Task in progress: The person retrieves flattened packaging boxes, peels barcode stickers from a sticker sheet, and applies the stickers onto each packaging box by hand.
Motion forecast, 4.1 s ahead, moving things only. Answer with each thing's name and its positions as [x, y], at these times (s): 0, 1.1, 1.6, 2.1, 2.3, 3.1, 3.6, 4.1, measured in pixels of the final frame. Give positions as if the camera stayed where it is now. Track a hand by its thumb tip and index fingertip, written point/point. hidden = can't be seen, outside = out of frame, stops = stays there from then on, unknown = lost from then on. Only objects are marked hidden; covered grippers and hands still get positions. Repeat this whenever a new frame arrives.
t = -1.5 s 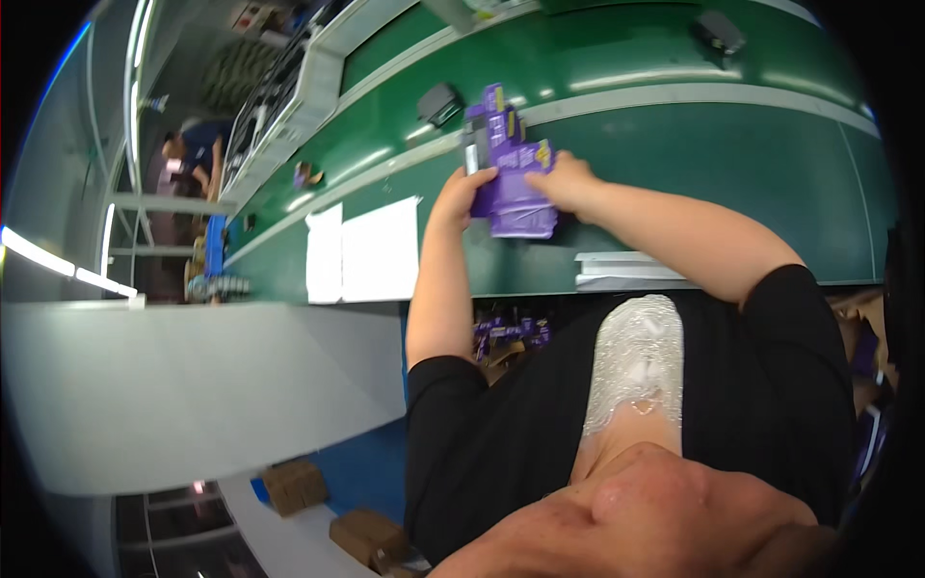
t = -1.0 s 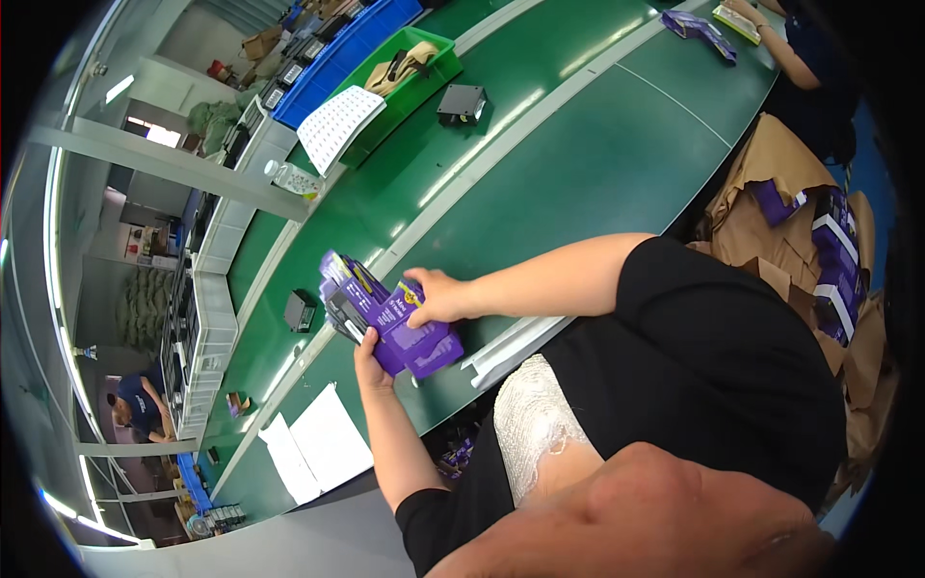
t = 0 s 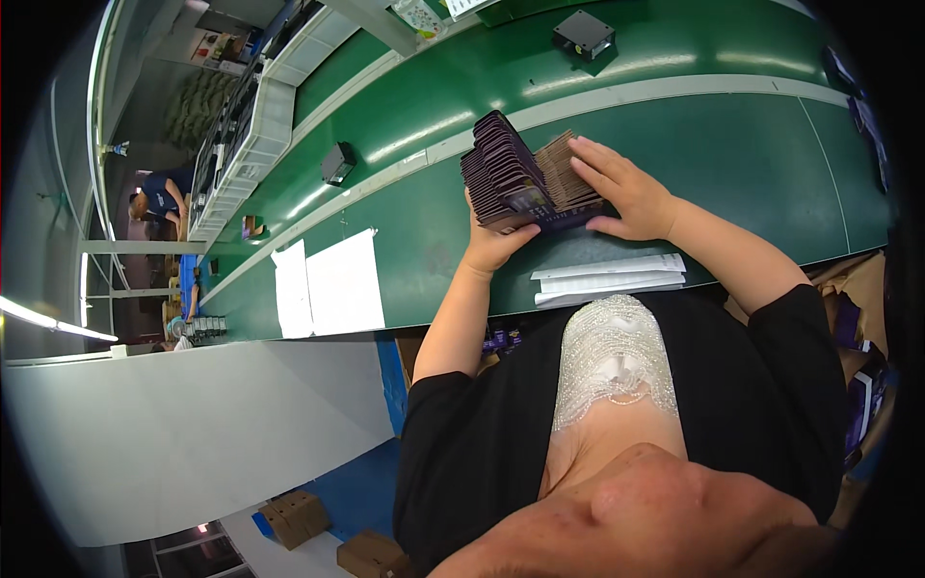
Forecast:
stack of flattened purple boxes: [528, 181] [529, 182] [795, 52] [846, 126] [831, 107] [831, 116] [840, 112] [840, 112]
creased white sticker sheet: [607, 279] [607, 279] [607, 279] [626, 272] [622, 273] [627, 273] [613, 253] [604, 240]
left hand: [535, 232]/[497, 181] [548, 230]/[514, 186] [577, 286]/[584, 223] [576, 290]/[582, 252] [569, 295]/[580, 252] [577, 293]/[580, 264] [558, 239]/[558, 229] [552, 218]/[549, 214]
right hand: [595, 223]/[568, 162] [570, 214]/[546, 153] [771, 71]/[761, 50] unknown

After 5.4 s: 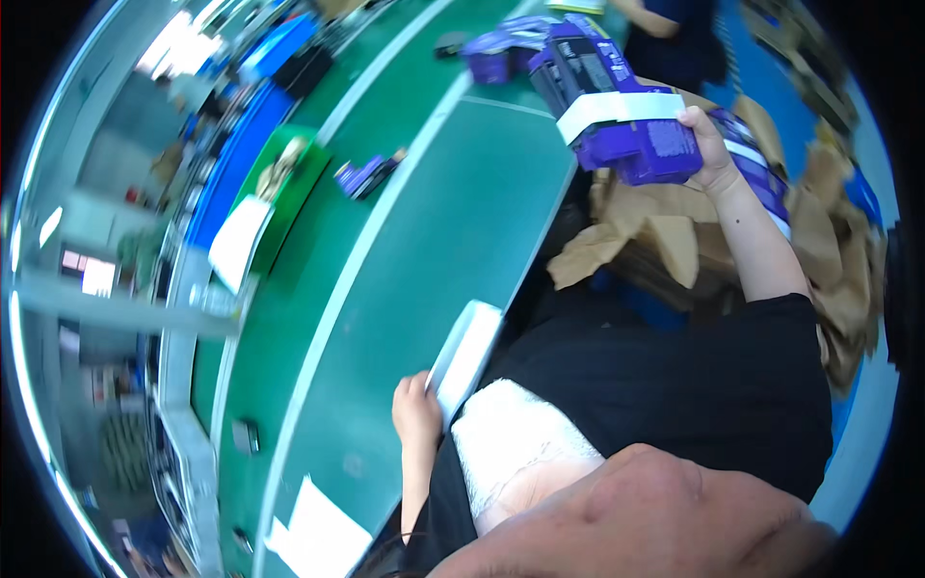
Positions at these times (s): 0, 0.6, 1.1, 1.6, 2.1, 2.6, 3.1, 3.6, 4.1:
second stack of flattened purple boxes: [614, 113] [411, 266] [409, 265] [407, 265] [418, 273] [422, 274] [419, 269] [390, 293] [389, 311]
white paper band: [619, 108] [433, 261] [431, 266] [429, 274] [420, 292] [483, 239] [404, 311] [582, 299] hidden
creased white sticker sheet: [462, 361] [482, 369] stops
left hand: [427, 388]/[427, 375] [397, 318]/[383, 296] [415, 291]/[403, 282] [415, 289]/[401, 285] [404, 281]/[405, 287] [399, 287]/[386, 295] [397, 263]/[401, 260] [343, 305]/[353, 295] [358, 302]/[369, 298]
right hand: [675, 115]/[638, 109] [440, 240]/[432, 222] [418, 273]/[403, 260] [420, 276]/[412, 261] [424, 272]/[428, 264] [456, 245]/[454, 218] [460, 266]/[458, 222] [551, 248]/[550, 253] [568, 251]/[564, 241]

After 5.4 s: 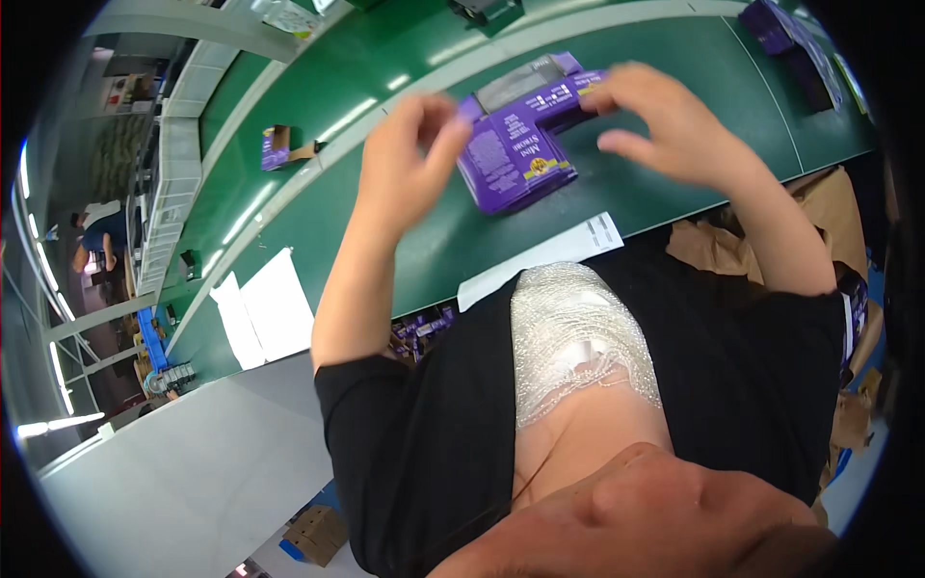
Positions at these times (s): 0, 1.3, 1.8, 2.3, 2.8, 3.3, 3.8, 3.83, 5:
creased white sticker sheet: [541, 257] [575, 252] [556, 242] [444, 285] stops
small barcode sticker: hidden [597, 230] [589, 262] [522, 124] [507, 55] [508, 90] [508, 89] [500, 96] [518, 90]
small barcode sticker: hidden hidden [583, 280] [514, 1] outside [483, 43] [469, 37] [473, 33] [502, 45]
left hand: [482, 140]/[464, 119] [584, 237]/[571, 236] [545, 240]/[542, 235] [499, 131]/[494, 126] [476, 111]/[461, 86] [505, 141]/[490, 113] [500, 139]/[499, 103] [500, 139]/[499, 103] [504, 100]/[503, 78]
right hand: [609, 149]/[578, 93] [608, 231]/[609, 223] [610, 257]/[610, 254] [542, 114]/[543, 20] [498, 63]/[496, 1] [504, 91]/[504, 45] [511, 88]/[490, 39] [513, 85]/[485, 36] [582, 114]/[516, 39]

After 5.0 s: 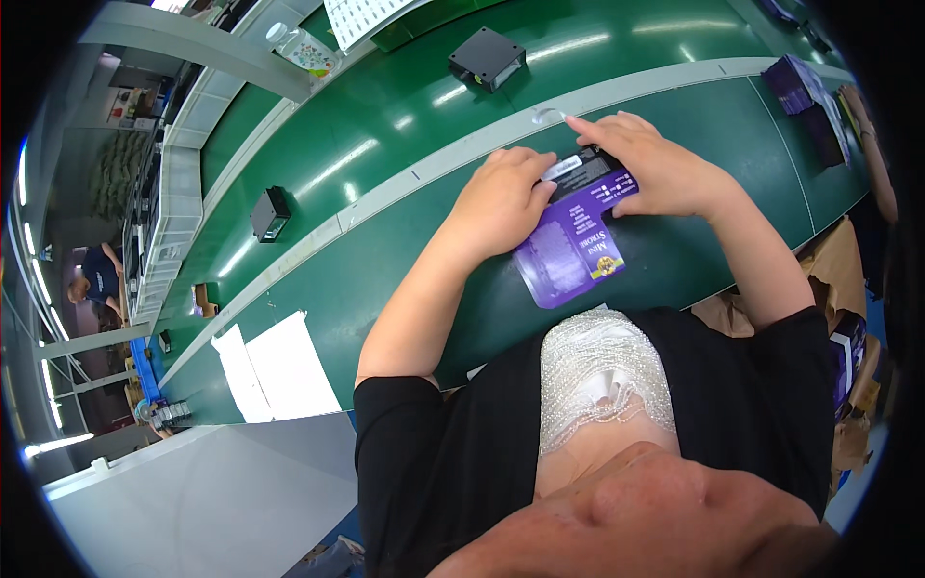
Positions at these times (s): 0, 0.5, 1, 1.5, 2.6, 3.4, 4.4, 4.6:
creased white sticker sheet: [477, 371] [477, 371] [477, 371] [477, 371] [477, 371] [477, 371] [563, 353] [571, 375]
small barcode sticker: [562, 168] [393, 229] [402, 268] [402, 268] [402, 268] [402, 268] hidden hidden
small barcode sticker: [549, 116] [613, 144] [551, 167] [548, 174] [557, 178] [389, 268] stops
flattened purple box: [575, 217] [418, 270] [418, 281] stops
flattened purple box: hidden [569, 225] [569, 225] [569, 225] [569, 225] [575, 225] [415, 285] [415, 285]
left hand: [548, 179]/[546, 152] [392, 229]/[399, 222] [529, 226]/[519, 192] [540, 226]/[528, 192] [550, 218]/[554, 185] [507, 211]/[511, 190] [530, 368]/[520, 322] [534, 377]/[517, 331]
right hand: [623, 195]/[567, 112] [615, 137]/[622, 119] [546, 166]/[553, 135] [542, 173]/[550, 146] [571, 162]/[571, 140] [623, 210]/[605, 176] [605, 325]/[610, 309] [611, 293]/[612, 300]

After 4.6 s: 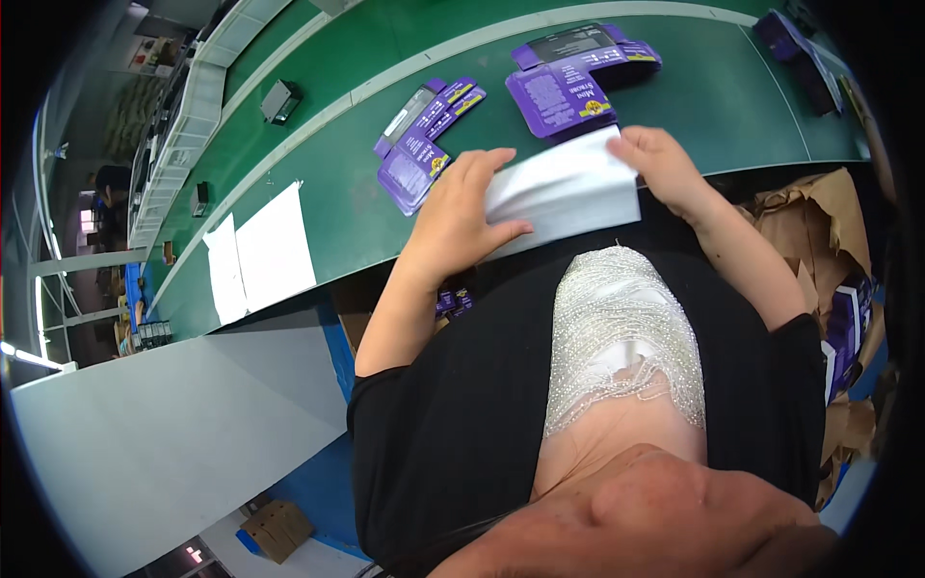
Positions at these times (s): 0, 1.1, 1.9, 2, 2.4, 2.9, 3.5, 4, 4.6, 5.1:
creased white sticker sheet: [564, 192] [694, 293] hidden hidden hidden hidden hidden hidden hidden hidden
full barcode sticker sheet: outside outside outside outside outside outside outside outside [502, 41] [384, 193]
left hand: [525, 218]/[508, 160] [539, 302]/[561, 306] [487, 210]/[495, 194] [468, 180]/[474, 163] outside outside outside [553, 63]/[584, 58] [339, 128]/[308, 92] [437, 213]/[437, 202]
right hand: [604, 145]/[607, 161] [762, 218]/[773, 220] [645, 160]/[644, 150] [647, 174]/[645, 162] [683, 228]/[678, 205] [719, 211]/[711, 186] [713, 198]/[705, 177] unknown

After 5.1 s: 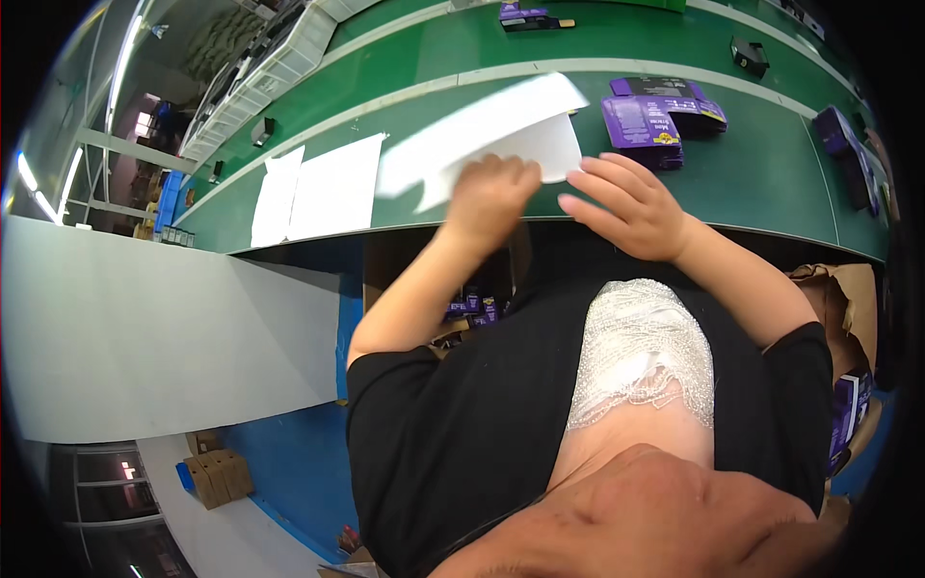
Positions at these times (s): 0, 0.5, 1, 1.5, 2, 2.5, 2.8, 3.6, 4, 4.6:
full barcode sticker sheet: [488, 142] [518, 151] [516, 146] [516, 147] [511, 145] [510, 144] [509, 144] [524, 140] stops
left hand: [519, 184]/[522, 175] [556, 228]/[552, 220] [561, 218]/[558, 213] [559, 208]/[552, 207] [564, 204]/[558, 203] [547, 213]/[542, 210] [542, 208]/[539, 206] [517, 213]/[513, 211] [512, 210]/[510, 212] [491, 216]/[489, 215]
right hand: [595, 208]/[570, 196] [590, 229]/[592, 223] [587, 211]/[588, 209] [587, 205]/[591, 204] [593, 201]/[599, 201] [563, 210]/[567, 206] [565, 203]/[571, 203] [549, 208]/[556, 205] [529, 210]/[538, 207] [529, 208]/[540, 209]

